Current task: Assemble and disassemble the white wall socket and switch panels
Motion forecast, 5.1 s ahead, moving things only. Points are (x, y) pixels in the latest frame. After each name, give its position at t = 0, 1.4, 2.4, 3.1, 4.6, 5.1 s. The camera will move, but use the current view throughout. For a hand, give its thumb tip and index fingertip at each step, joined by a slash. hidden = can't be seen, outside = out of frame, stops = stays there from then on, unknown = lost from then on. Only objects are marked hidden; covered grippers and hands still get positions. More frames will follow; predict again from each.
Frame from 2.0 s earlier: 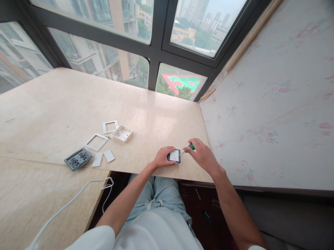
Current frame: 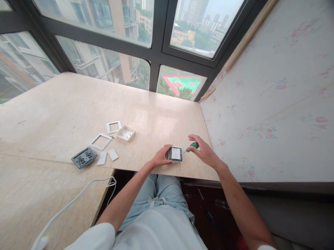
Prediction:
green-handled screwdriver: (191, 148) (194, 133) (184, 137) stops
thin white square frame: (101, 142) (101, 142) (101, 142) (102, 139) (178, 153) (159, 136)
left hand: (174, 163)/(173, 145) (174, 164)/(173, 146) (174, 163)/(174, 146) (111, 139)/(101, 131) (175, 161)/(177, 142) (157, 143)/(149, 131)
right hand: (187, 146)/(188, 138) (198, 132)/(201, 132) (189, 140)/(188, 137) (196, 151)/(197, 147) (196, 153)/(195, 151) (197, 153)/(195, 152)

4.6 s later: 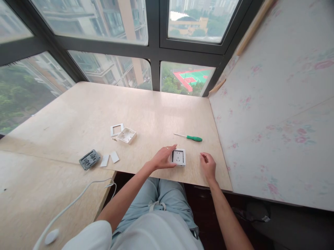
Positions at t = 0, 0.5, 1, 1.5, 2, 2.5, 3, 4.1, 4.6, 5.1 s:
thin white square frame: (178, 157) (154, 139) (100, 141) (102, 144) stops
wide-bordered white socket faceplate: (117, 129) (117, 129) (117, 129) (115, 130) (117, 130) (135, 130) (180, 153) (178, 157) stops
left hand: (175, 165)/(178, 145) (154, 146)/(146, 133) (106, 143)/(91, 138) (112, 138)/(107, 127) (118, 136)/(116, 123) (140, 137)/(127, 121) (180, 163)/(174, 140) (177, 168)/(178, 145) stops
right hand: (202, 156)/(200, 154) (202, 157)/(200, 155) (202, 157)/(201, 155) (201, 157)/(201, 155) (201, 157)/(201, 155) (201, 156)/(201, 154) (200, 163)/(199, 161) (181, 167)/(183, 147) stops

